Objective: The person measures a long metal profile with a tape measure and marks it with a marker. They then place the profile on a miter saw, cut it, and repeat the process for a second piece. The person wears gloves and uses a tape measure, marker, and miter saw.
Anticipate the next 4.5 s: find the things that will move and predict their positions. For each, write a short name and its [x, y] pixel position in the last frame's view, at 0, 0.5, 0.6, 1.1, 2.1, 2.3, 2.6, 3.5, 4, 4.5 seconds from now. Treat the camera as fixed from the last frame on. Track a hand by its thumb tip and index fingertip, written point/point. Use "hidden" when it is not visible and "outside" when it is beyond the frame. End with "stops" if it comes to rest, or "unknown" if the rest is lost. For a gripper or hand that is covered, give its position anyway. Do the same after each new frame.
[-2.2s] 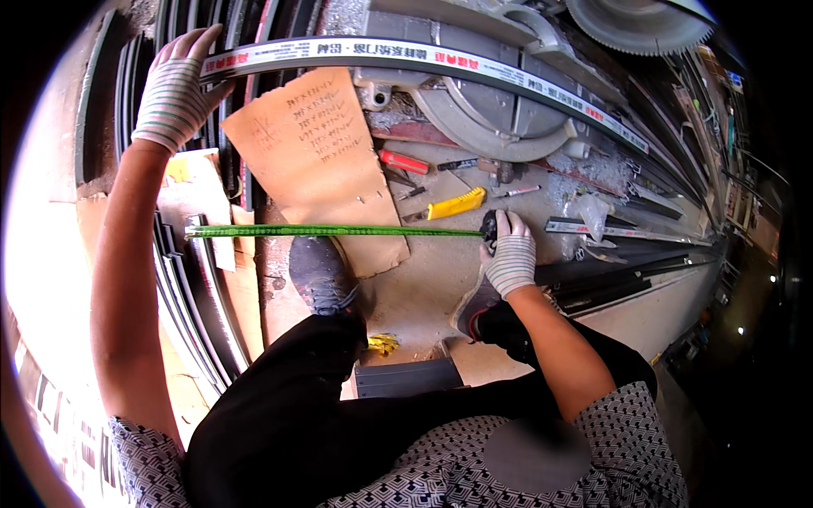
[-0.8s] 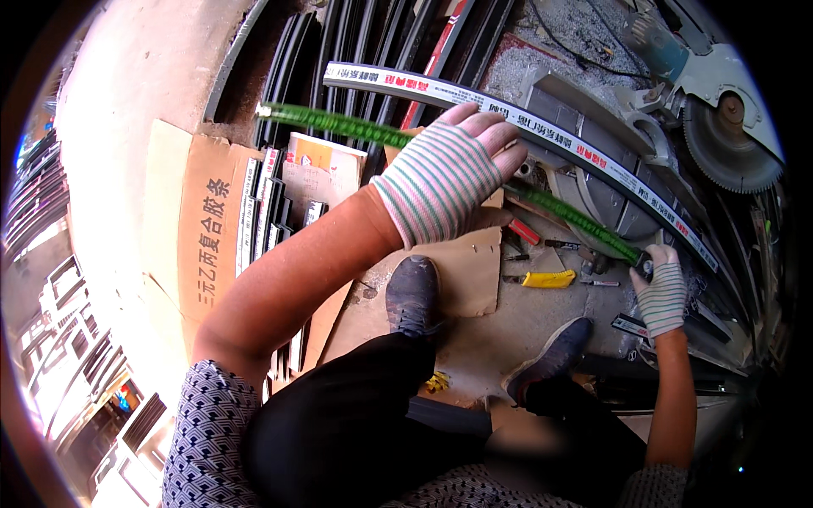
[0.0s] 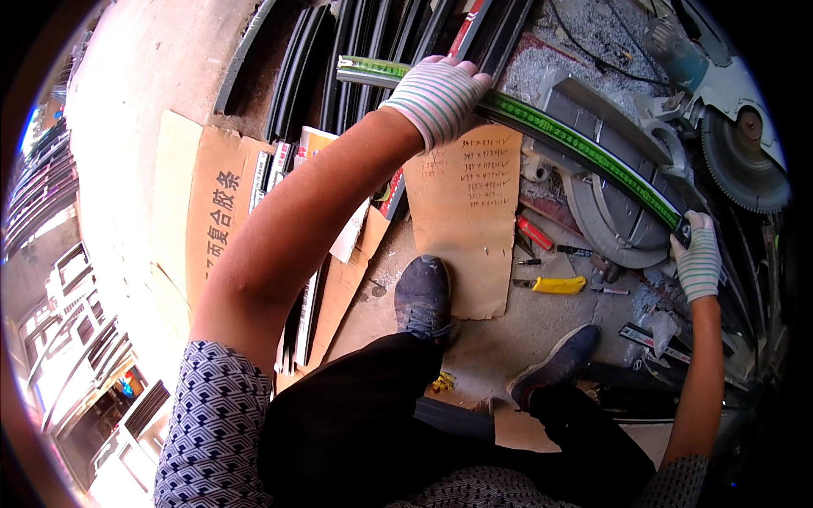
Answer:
dark metal profile with white printed film: [559, 130] [573, 139] [584, 145] [601, 158] [606, 161] [608, 163] [609, 164] [628, 175] [621, 170] [607, 160]
left hand: [477, 118]/[486, 81] [470, 112]/[480, 81] [469, 112]/[480, 81] [461, 109]/[475, 80] [456, 106]/[473, 78] [457, 106]/[474, 77] [457, 105]/[472, 76] [565, 186]/[603, 153] [610, 230]/[632, 182] [617, 245]/[640, 198]
right hand: [679, 239]/[689, 212] [677, 238]/[687, 210] [677, 236]/[686, 210] [672, 236]/[680, 211] [672, 235]/[676, 211] stops

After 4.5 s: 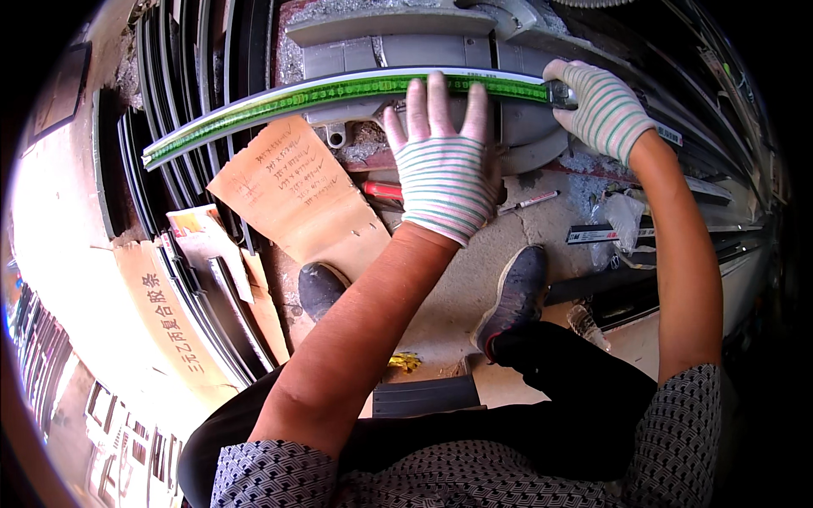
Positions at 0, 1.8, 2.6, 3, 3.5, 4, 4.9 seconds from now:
dark metal profile with white printed film: [406, 74] [362, 75] [403, 74] [429, 71] stops
white marker pen: [530, 202] [530, 202] [530, 202] [530, 202] [532, 200] [575, 179] [542, 115]
left hand: [486, 156]/[479, 87] [476, 135]/[456, 70] [473, 134]/[455, 73] [469, 133]/[452, 73] [467, 132]/[451, 73] [473, 133]/[454, 71] [475, 141]/[454, 72]
right hand: [562, 104]/[553, 76] [565, 105]/[553, 74] [557, 105]/[556, 63] [578, 129]/[609, 117] [525, 189]/[529, 206] [578, 169]/[568, 180] [511, 112]/[506, 118]

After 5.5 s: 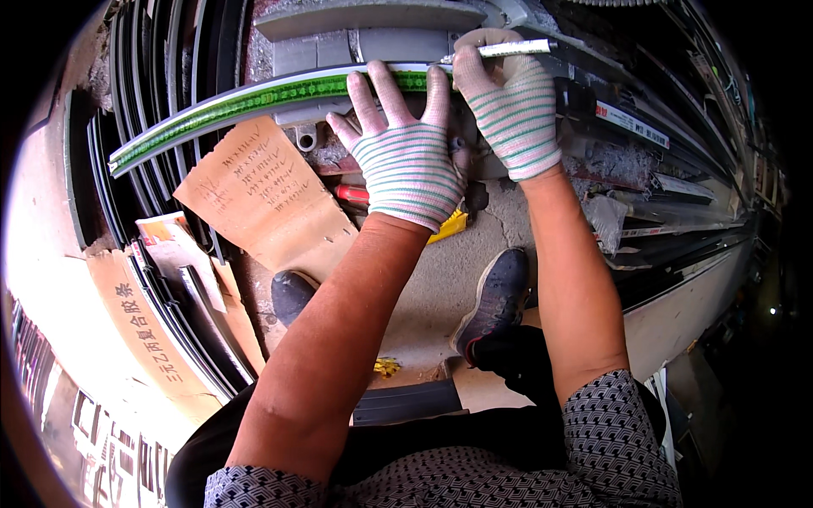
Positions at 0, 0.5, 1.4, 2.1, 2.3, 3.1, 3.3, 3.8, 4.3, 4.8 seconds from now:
white marker pen: [495, 51] [493, 50] [487, 50] [485, 51] [485, 50] [485, 51] [497, 56] [542, 144] [497, 137] [526, 143]
right hand: [458, 54]/[457, 50] [453, 59]/[449, 51] [447, 60]/[447, 53] [441, 63]/[445, 52] [441, 63]/[444, 53] [445, 60]/[446, 50] [459, 62]/[460, 53] [507, 138]/[506, 131] [462, 136]/[462, 133] [511, 125]/[499, 141]

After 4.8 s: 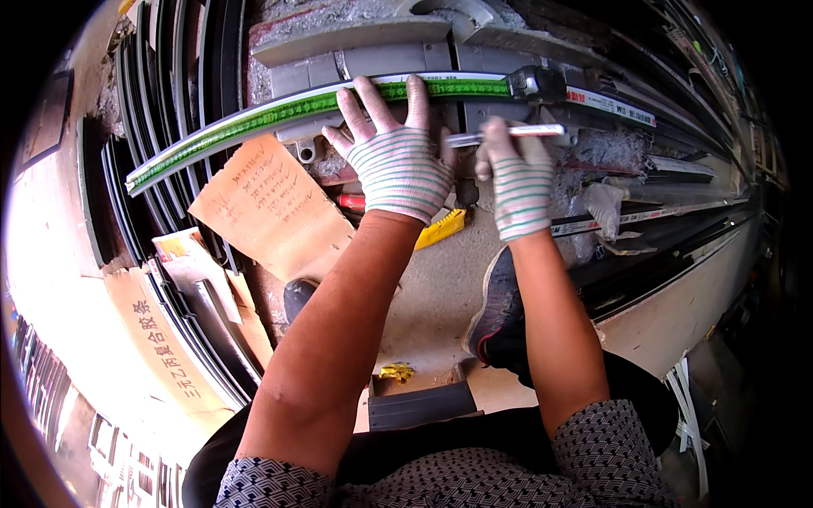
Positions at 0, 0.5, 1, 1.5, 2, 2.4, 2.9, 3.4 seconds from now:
tape measure with green blade: [536, 84] [542, 85] [540, 89] [546, 110] [515, 238] [493, 217] [497, 193] [497, 193]
dark metal profile with white printed film: [396, 79] [398, 79] [396, 79] [412, 81] [412, 83] [426, 86] [434, 80] [440, 65]
white marker pen: [506, 135] [508, 203] [526, 196] stops
left hand: [438, 134]/[414, 78] [438, 134]/[415, 77] [438, 133]/[414, 79] [407, 119]/[381, 79] [263, 120]/[239, 97] [258, 129]/[233, 132] [271, 119]/[238, 123] [292, 98]/[263, 94]
right hand: [490, 121]/[483, 138] [511, 193]/[511, 203] [507, 92]/[547, 58] [510, 110]/[541, 89] [492, 233]/[510, 205] [511, 201]/[524, 188] [600, 104]/[595, 118] [606, 88]/[603, 94]

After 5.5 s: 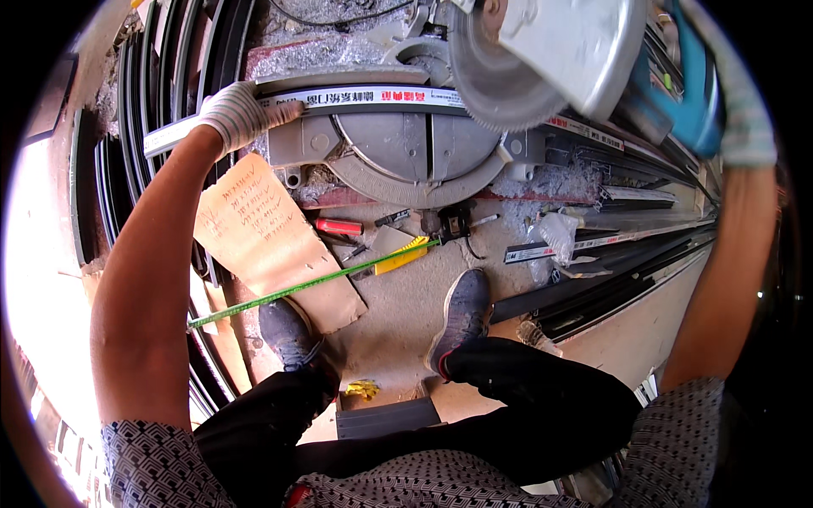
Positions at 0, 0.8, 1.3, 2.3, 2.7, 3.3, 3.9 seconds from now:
left hand: [298, 114]/[271, 103] [292, 118]/[261, 109] [289, 118]/[261, 109] [292, 118]/[267, 109] [294, 119]/[259, 111] stops

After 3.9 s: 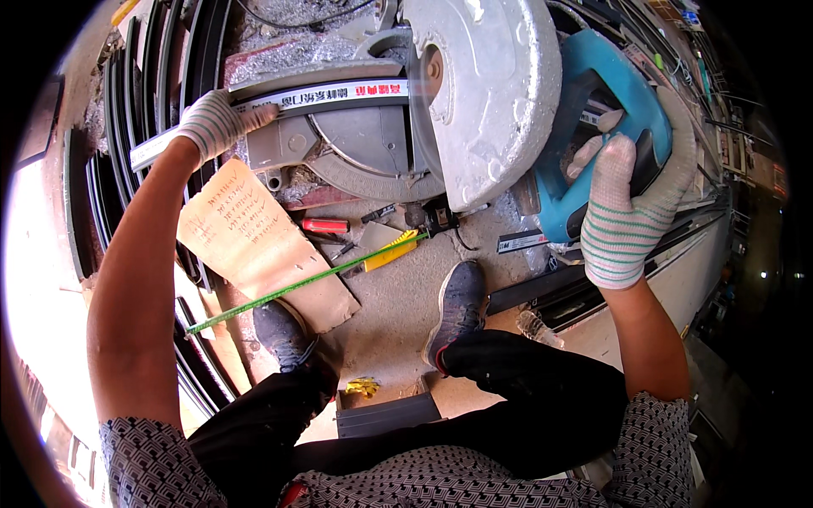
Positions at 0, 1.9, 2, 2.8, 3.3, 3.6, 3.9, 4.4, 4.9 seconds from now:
dark metal profile with white printed film: [394, 90] [292, 98] [291, 97] [296, 95] [268, 103] [239, 148] [220, 221] [189, 322] [211, 367]
miter saw with teal handle: [502, 102] [546, 95] [544, 94] [512, 107] [510, 104] [461, 49] [434, 22] outside outside
left hand: [279, 118]/[251, 111] [256, 115]/[246, 104] [256, 115]/[246, 105] [259, 115]/[247, 102] [245, 122]/[218, 112] [221, 168]/[191, 164] [206, 246]/[177, 217] [245, 357]/[182, 293] [254, 420]/[192, 373]
right hand: [613, 134]/[658, 93] [559, 157]/[616, 109] [558, 157]/[613, 108] [526, 191]/[581, 146] unknown

